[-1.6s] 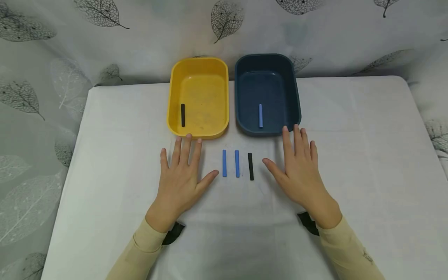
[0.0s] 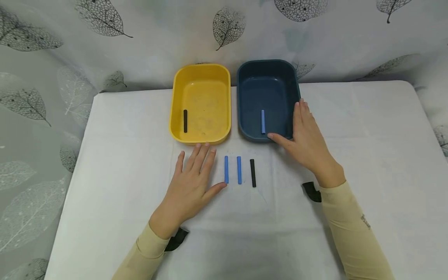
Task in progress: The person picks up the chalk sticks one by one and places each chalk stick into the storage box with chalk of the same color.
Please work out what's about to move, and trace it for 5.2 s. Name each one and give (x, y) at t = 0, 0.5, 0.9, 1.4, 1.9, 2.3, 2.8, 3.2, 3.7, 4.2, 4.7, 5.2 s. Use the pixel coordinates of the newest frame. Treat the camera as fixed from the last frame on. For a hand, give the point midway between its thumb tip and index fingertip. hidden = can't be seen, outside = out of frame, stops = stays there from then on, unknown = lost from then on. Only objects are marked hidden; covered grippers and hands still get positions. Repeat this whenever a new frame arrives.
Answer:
blue chalk stick: (226, 170) (226, 170) (227, 170) (226, 169) (231, 167) (238, 161) (247, 141) (248, 135) (249, 128) (250, 124) (249, 124) (264, 125)
left hand: (221, 168) (229, 171) (231, 172) (230, 171) (234, 169) (242, 161) (250, 142) (251, 135) (252, 127) (253, 122) stops

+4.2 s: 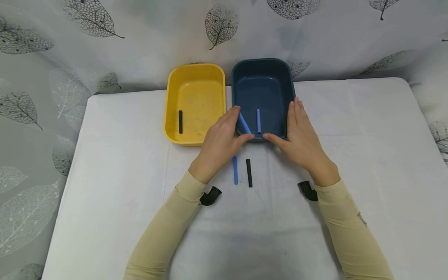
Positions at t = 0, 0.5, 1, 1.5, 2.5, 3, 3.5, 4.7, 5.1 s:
blue chalk stick: (244, 124) (244, 124) (259, 124) stops
blue chalk stick: (235, 170) (235, 170) (235, 170) (235, 170) (235, 170) (235, 170) (236, 170) (238, 164) (239, 157)
left hand: (248, 122) (247, 122) (247, 122) (247, 124) (245, 161) (240, 171) (240, 172) (241, 165) (242, 158)

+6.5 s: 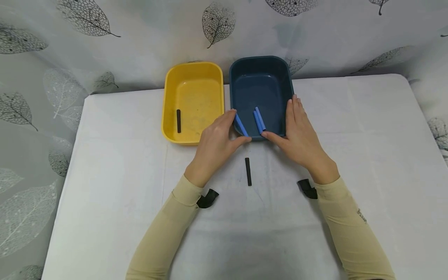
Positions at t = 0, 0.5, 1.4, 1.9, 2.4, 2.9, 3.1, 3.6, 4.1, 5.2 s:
blue chalk stick: (242, 126) (243, 122) (255, 124) stops

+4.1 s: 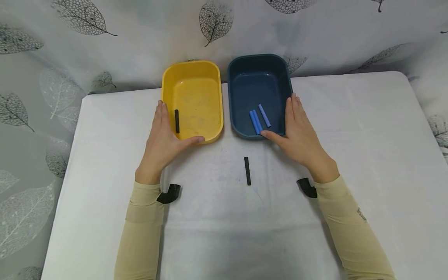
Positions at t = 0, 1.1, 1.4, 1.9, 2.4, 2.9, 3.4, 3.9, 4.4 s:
black chalk stick: (248, 171) (248, 171) (248, 171) (248, 171) (248, 171) (248, 172) (248, 172) (238, 168) (229, 160)

